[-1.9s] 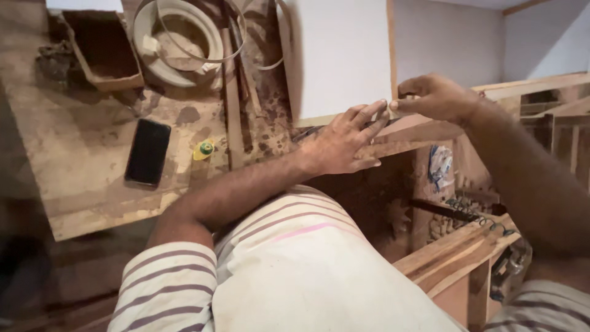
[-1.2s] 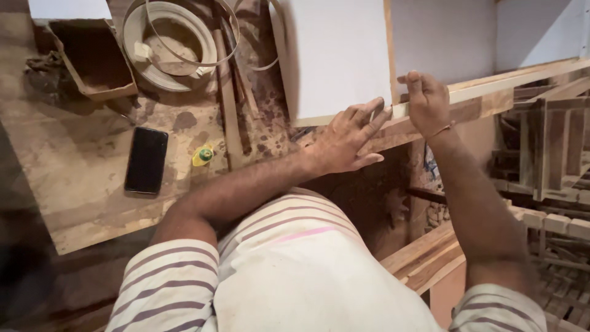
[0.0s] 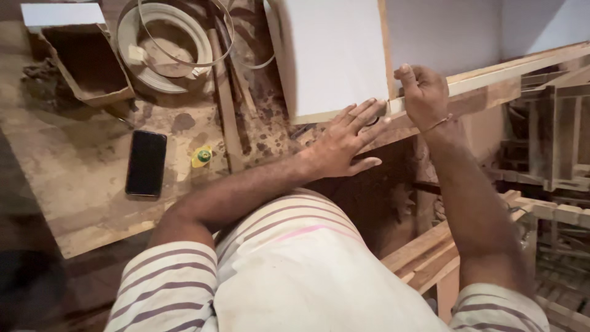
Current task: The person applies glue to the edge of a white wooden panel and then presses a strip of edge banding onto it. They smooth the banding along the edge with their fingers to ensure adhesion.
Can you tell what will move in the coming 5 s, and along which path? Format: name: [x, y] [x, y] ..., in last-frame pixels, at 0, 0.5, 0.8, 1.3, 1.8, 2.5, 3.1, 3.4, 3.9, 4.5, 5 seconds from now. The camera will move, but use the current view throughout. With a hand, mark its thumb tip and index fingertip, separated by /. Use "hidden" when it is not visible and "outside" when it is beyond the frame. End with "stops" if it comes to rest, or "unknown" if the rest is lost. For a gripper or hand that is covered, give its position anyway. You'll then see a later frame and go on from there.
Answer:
left hand: [378, 161]/[386, 116] [335, 152]/[332, 146] [328, 146]/[326, 140] [322, 116]/[322, 123] [387, 99]/[349, 39] [374, 126]/[348, 70] [298, 171]/[296, 163] [227, 162]/[223, 159] [163, 138]/[167, 135] [245, 137]/[252, 143] [326, 76]/[313, 55]
right hand: [401, 65]/[396, 73] [398, 52]/[401, 57] [439, 62]/[432, 66] [356, 175]/[357, 170] [356, 196]/[356, 193] [344, 192]/[345, 193] [299, 189]/[301, 189] [293, 191]/[296, 193] [311, 208]/[313, 214] [321, 198]/[322, 204] [435, 49]/[424, 49]

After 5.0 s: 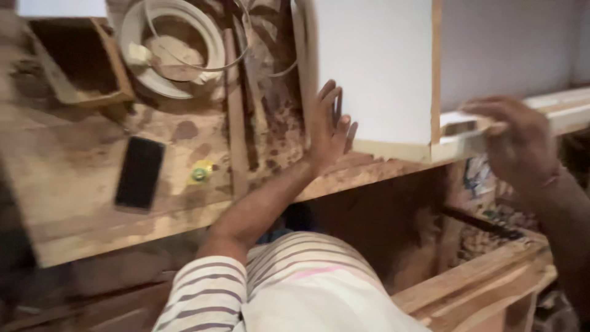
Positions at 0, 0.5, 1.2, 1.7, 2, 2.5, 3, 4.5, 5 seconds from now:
left hand: [347, 112]/[335, 82] [365, 98]/[359, 61] [395, 91]/[382, 51] [424, 95]/[406, 37] [407, 109]/[389, 48] [304, 92]/[297, 76] [313, 92]/[305, 67] [419, 125]/[413, 60] [318, 102]/[296, 80]
right hand: [485, 120]/[470, 106] [452, 95]/[429, 79] [449, 113]/[444, 105] [426, 112]/[421, 99] [418, 104]/[405, 87] [438, 125]/[433, 121] [451, 143]/[455, 143] [411, 124]/[415, 107] [412, 125]/[409, 108]

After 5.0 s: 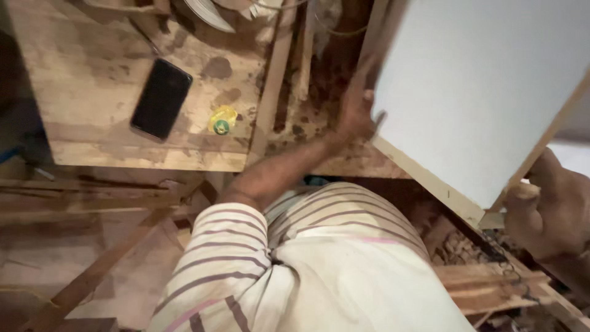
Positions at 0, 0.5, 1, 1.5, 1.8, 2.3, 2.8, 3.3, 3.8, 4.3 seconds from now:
left hand: [394, 93]/[379, 54] [376, 90]/[371, 54] [401, 104]/[400, 57] [436, 158]/[458, 87] [467, 205]/[520, 112] [432, 136]/[450, 70] [498, 180]/[507, 104] [426, 217]/[441, 164] [430, 231]/[455, 189] [426, 219]/[451, 171]
right hand: [507, 181]/[505, 152] [514, 171]/[509, 150] [530, 169]/[512, 153] [515, 177]/[500, 150] [500, 171]/[498, 150] [518, 171]/[499, 145] [489, 153]/[493, 141] [464, 172]/[469, 147] [465, 172]/[469, 145] [469, 158]/[468, 151]

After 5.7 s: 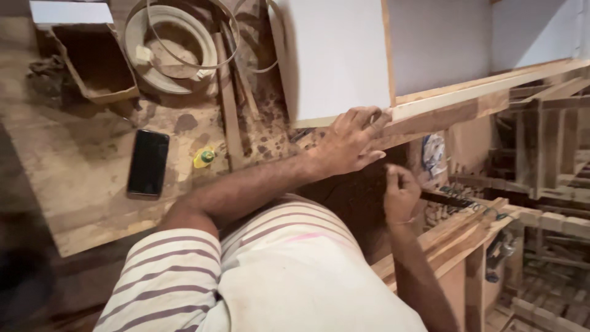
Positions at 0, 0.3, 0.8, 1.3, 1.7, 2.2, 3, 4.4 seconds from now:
small yellow glue bottle with green cap: [204, 158] [204, 158] [204, 158] [223, 130] [277, 145] [336, 174] [298, 147] [244, 129]
left hand: [384, 155]/[390, 111] [377, 170]/[380, 147] [220, 151]/[213, 138] [225, 135]/[214, 123] [277, 154]/[275, 142] [330, 186]/[326, 173] [292, 158]/[294, 145] [246, 137]/[241, 131]
right hand: [392, 169]/[390, 166] [363, 191]/[364, 189] [344, 187]/[345, 187] [337, 191]/[338, 189] [344, 182]/[349, 176] [359, 184]/[376, 171] [346, 156]/[370, 146] [414, 115]/[425, 98]

